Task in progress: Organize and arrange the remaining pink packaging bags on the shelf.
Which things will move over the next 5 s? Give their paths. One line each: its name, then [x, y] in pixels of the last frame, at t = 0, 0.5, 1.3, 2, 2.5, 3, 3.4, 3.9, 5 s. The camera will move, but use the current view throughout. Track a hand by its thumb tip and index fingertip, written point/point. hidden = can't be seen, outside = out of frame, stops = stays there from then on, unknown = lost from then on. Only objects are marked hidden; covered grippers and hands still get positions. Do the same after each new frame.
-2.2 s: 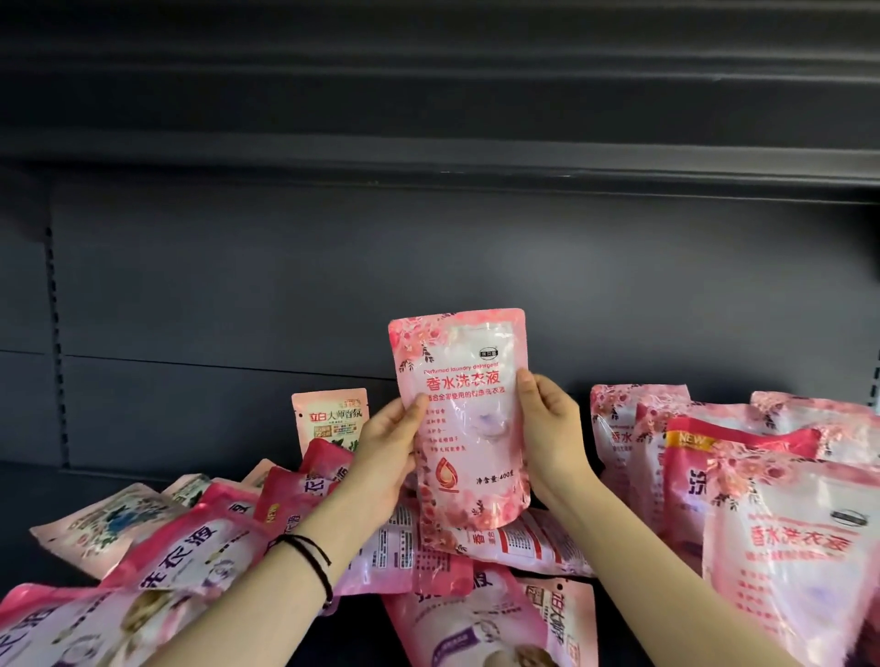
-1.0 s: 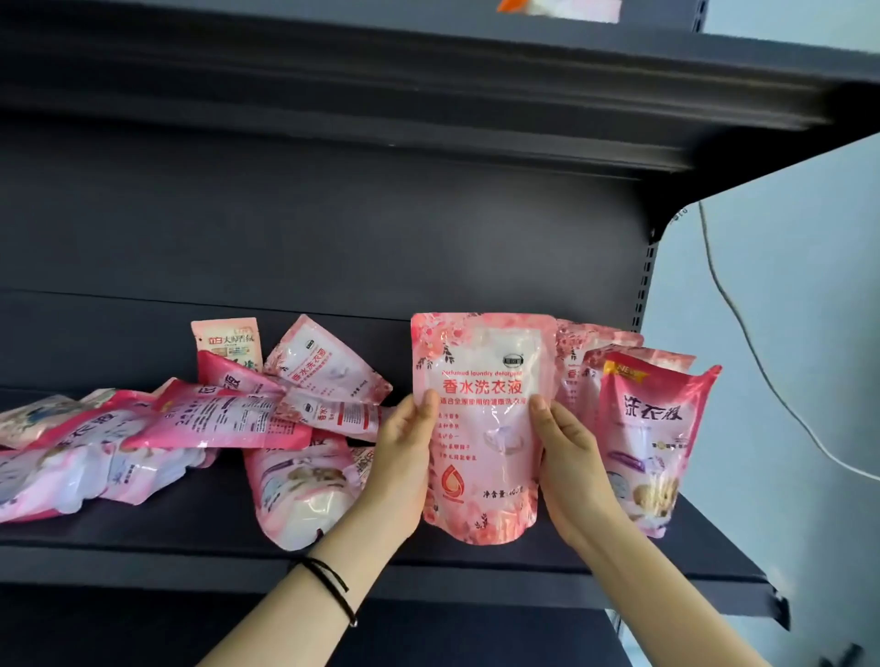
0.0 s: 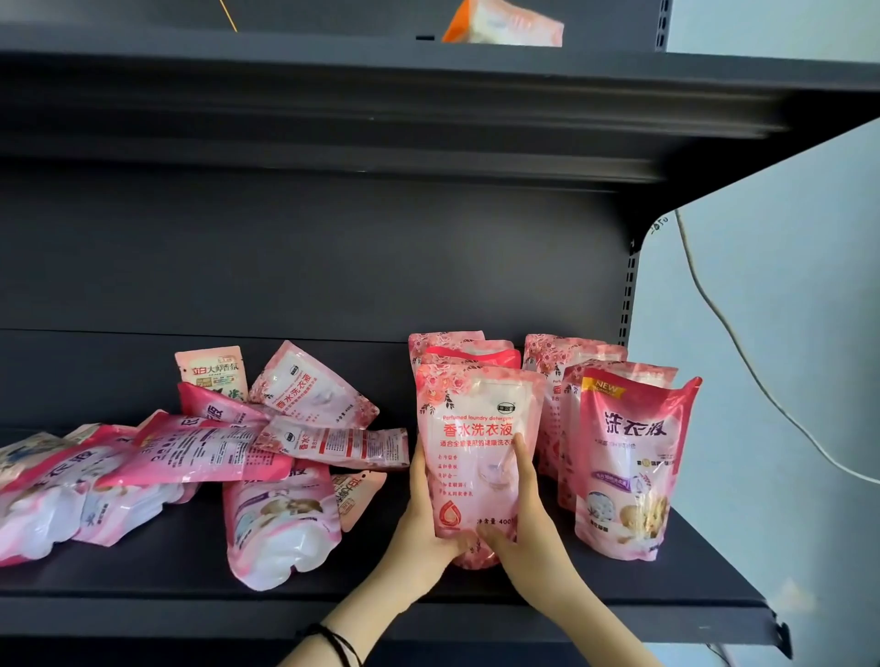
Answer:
light pink floral detergent pouch: [476, 465] [483, 447] stops
light pink floral detergent pouch: [311, 391] [311, 391] [311, 391] [311, 391] [316, 382] [364, 379] [352, 380] [355, 382] [344, 336]
left hand: [475, 536]/[431, 439] [429, 511]/[424, 450] [211, 456]/[208, 432] [283, 366]/[270, 356] [298, 343]/[289, 340] [339, 375]/[332, 355] [337, 387]/[334, 379] [340, 401]/[335, 393] [262, 440]/[271, 417]
right hand: [482, 527]/[514, 434] [528, 515]/[524, 471] [308, 461]/[318, 446] [309, 372]/[319, 356] [321, 369]/[325, 371] [377, 367]/[377, 366] [372, 368]/[370, 366] [373, 389]/[374, 386] [291, 471]/[300, 452]

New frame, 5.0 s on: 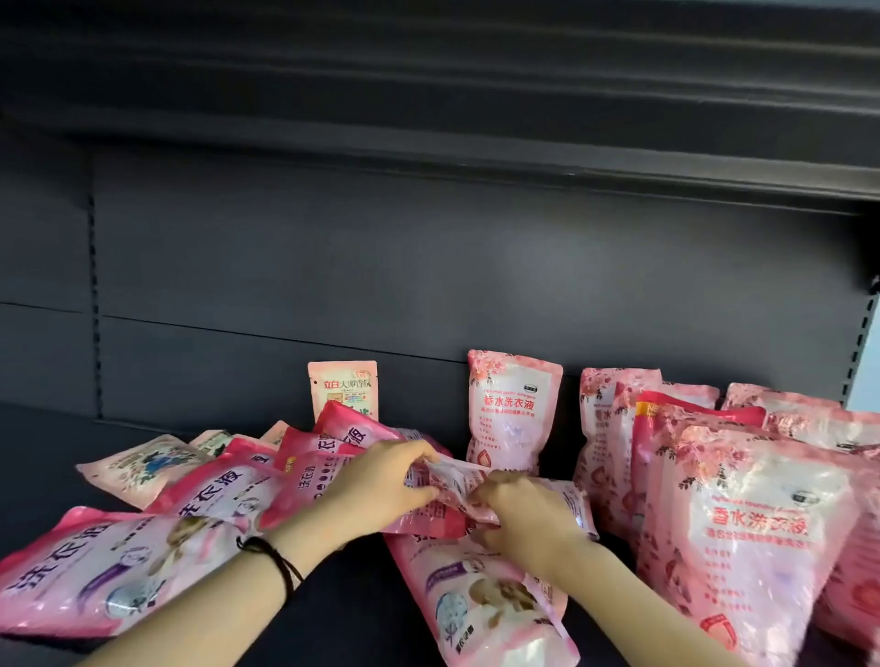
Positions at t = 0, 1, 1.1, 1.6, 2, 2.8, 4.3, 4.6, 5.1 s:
light pink floral detergent pouch: [502, 495] [528, 451] [538, 452] [525, 449] [508, 456] [534, 382] stops
hot pink detergent pouch: [478, 598] [478, 598] [478, 598] [478, 598] [478, 598] [478, 598] [468, 633] [530, 616] [546, 482]
left hand: [440, 487]/[444, 457] [488, 444]/[476, 431] [498, 445]/[485, 429] [490, 448]/[491, 414] [472, 453]/[474, 426] [465, 448]/[449, 440] [437, 638]/[410, 586] [498, 609]/[478, 552] [521, 489]/[503, 445]
right hand: [469, 529]/[469, 501] [570, 409]/[563, 416] [554, 431]/[572, 425] [527, 472]/[544, 453] [506, 482]/[524, 463] [541, 500]/[552, 493] [478, 595]/[503, 622] [558, 567]/[556, 580] [616, 493]/[616, 507]

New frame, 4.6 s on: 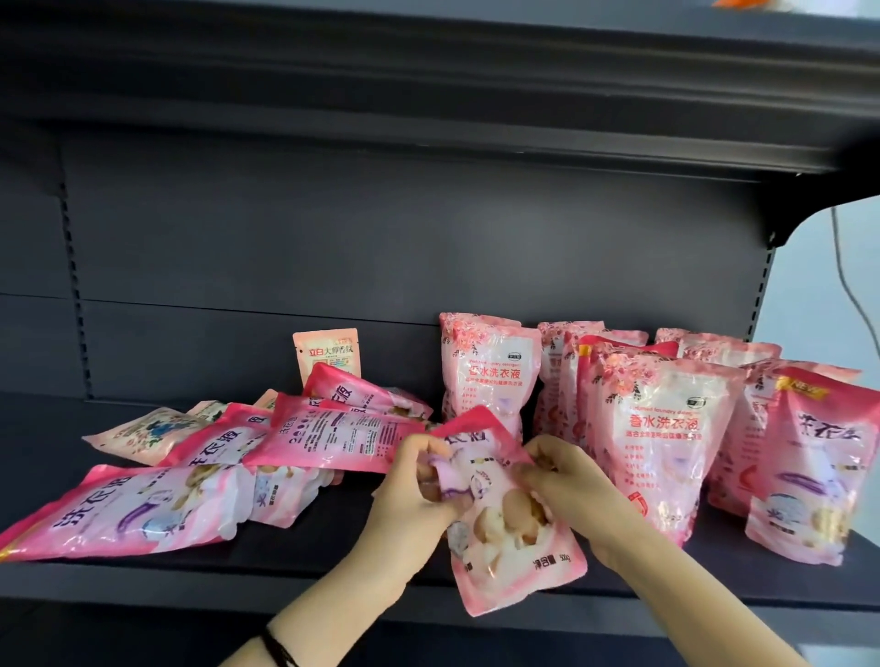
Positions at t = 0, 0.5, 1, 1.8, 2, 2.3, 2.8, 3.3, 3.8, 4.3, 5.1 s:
hot pink detergent pouch: [498, 512] [514, 408] [501, 408] [494, 415] [502, 416] [502, 415] [498, 347] stops
hot pink detergent pouch: [355, 392] [355, 392] [355, 392] [355, 392] [355, 392] [355, 392] [355, 392] [355, 392] [355, 392] [349, 389] [352, 343]
left hand: [471, 497]/[454, 457] [486, 413]/[472, 383] [482, 410]/[473, 373] [474, 406]/[463, 383] [483, 409]/[471, 386] [492, 436]/[480, 396] [441, 417]/[429, 402] [295, 441]/[273, 432] [293, 396]/[277, 385] [319, 386]/[308, 371] [329, 314]/[342, 320]
right hand: [516, 466]/[515, 477] [559, 410]/[558, 419] [539, 407]/[532, 409] [535, 415]/[526, 409] [539, 393]/[530, 394] [558, 374]/[538, 370] [529, 405]/[528, 407] [418, 442]/[423, 436] [362, 397]/[368, 392] [360, 369]/[357, 369] [386, 315]/[380, 322]

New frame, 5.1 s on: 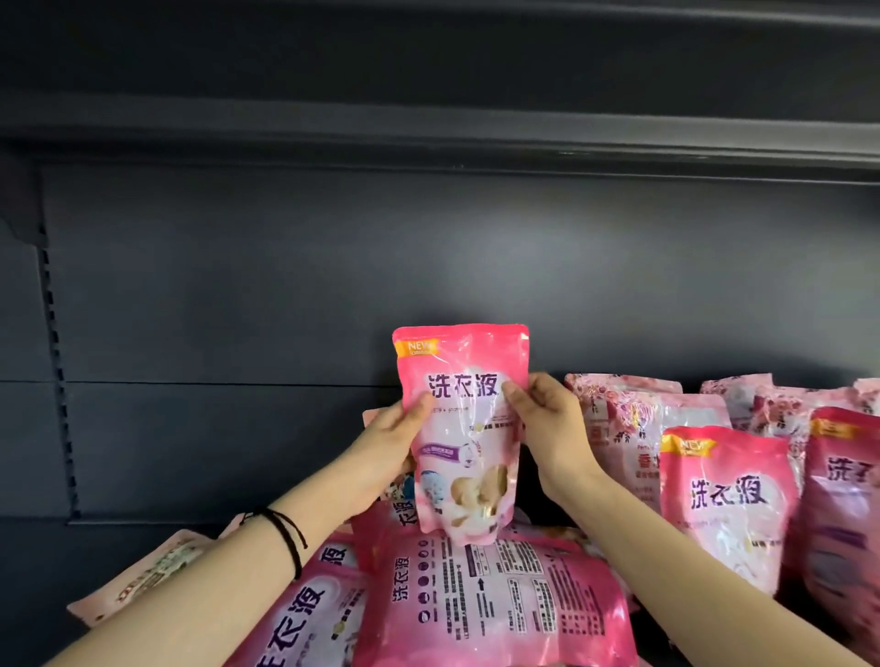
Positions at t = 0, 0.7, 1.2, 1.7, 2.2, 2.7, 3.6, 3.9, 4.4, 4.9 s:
hot pink detergent pouch: [463, 430] [665, 469] [835, 617] [792, 618] [791, 602] [802, 560] stops
small peach detergent pouch: [385, 447] [385, 447] [385, 447] [385, 447] [385, 447] [385, 447] [385, 447] [385, 447] [411, 454] [418, 445]
left hand: [438, 394]/[445, 397] [637, 420]/[632, 425] [824, 582]/[788, 571] [803, 593]/[767, 556] outside/[776, 595] outside [406, 508]/[388, 507] [379, 421]/[358, 412] [379, 431]/[376, 431] [386, 407]/[388, 411]
right hand: [507, 387]/[503, 398] [746, 403]/[750, 415] outside [873, 550]/[839, 544] outside/[873, 652] outside [508, 521]/[518, 499] [457, 408]/[466, 386] [445, 409]/[449, 395] [452, 414]/[451, 417]

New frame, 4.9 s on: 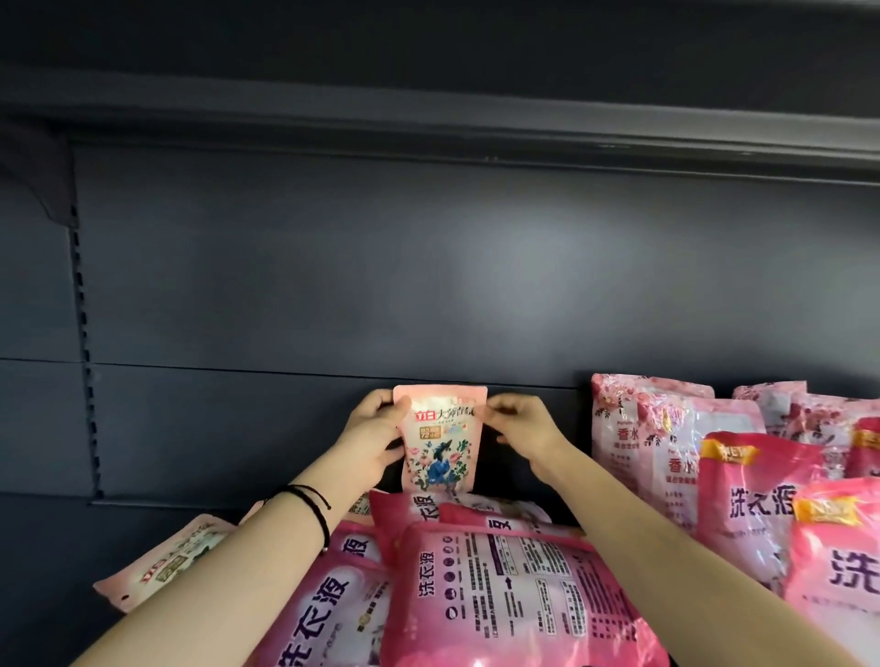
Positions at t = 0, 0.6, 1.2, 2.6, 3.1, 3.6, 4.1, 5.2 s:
small peach detergent pouch: [440, 440] [574, 499] outside outside outside stops
hot pink detergent pouch: [419, 509] [419, 509] [419, 509] [419, 509] [419, 509] [419, 509] [419, 509] [432, 524]
left hand: [409, 400]/[412, 404] [565, 445]/[538, 433] outside outside/[815, 623] outside outside/[391, 636] [410, 495]/[395, 483] [373, 530]/[398, 500]
right hand: [475, 410]/[475, 412] [607, 394]/[594, 406] outside outside outside outside/[622, 659] [491, 511]/[496, 487] [438, 493]/[459, 516]

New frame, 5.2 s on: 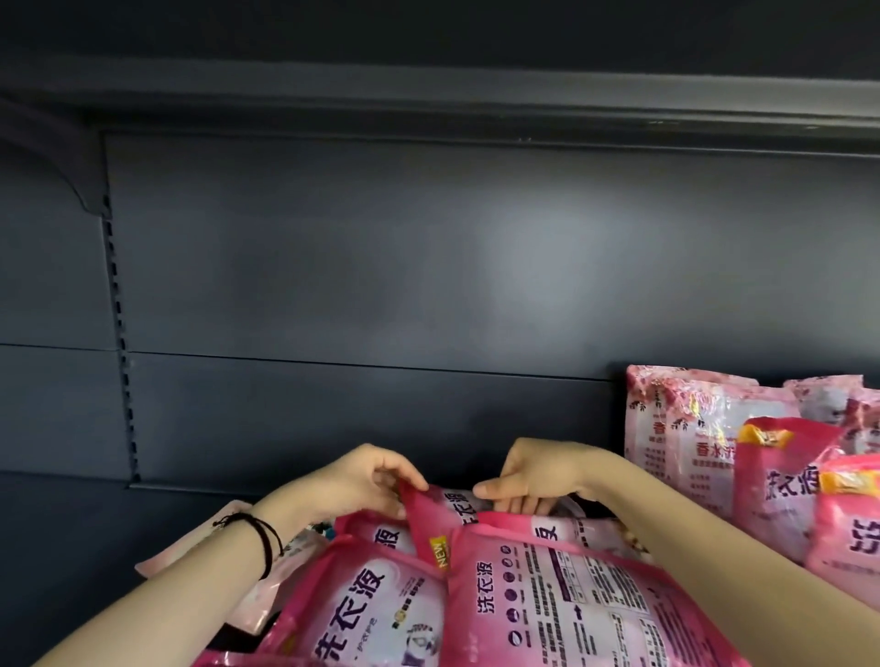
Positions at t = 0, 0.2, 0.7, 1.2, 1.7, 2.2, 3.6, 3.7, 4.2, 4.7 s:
hot pink detergent pouch: [461, 516] [476, 524] [476, 530] [482, 514] [505, 460] [526, 449] [544, 450] [545, 448] [556, 446] [556, 446]
hot pink detergent pouch: [577, 605] [577, 605] [577, 605] [577, 605] [577, 605] [577, 605] [577, 605] [577, 605] [577, 605] outside
left hand: [401, 520]/[426, 492] [426, 496]/[428, 489] [426, 497]/[429, 484] [455, 447]/[464, 429] [469, 377]/[471, 371] [506, 449]/[498, 425] [523, 483]/[519, 443] [523, 483]/[519, 445] [514, 526]/[491, 508] outside/[624, 657]
right hand: [468, 486]/[488, 509] [471, 494]/[488, 523] [441, 510]/[455, 506] [423, 478]/[473, 472] [507, 404]/[528, 429] [553, 380]/[560, 378] [545, 468]/[564, 438] [547, 467]/[563, 441] [571, 537]/[579, 521] outside

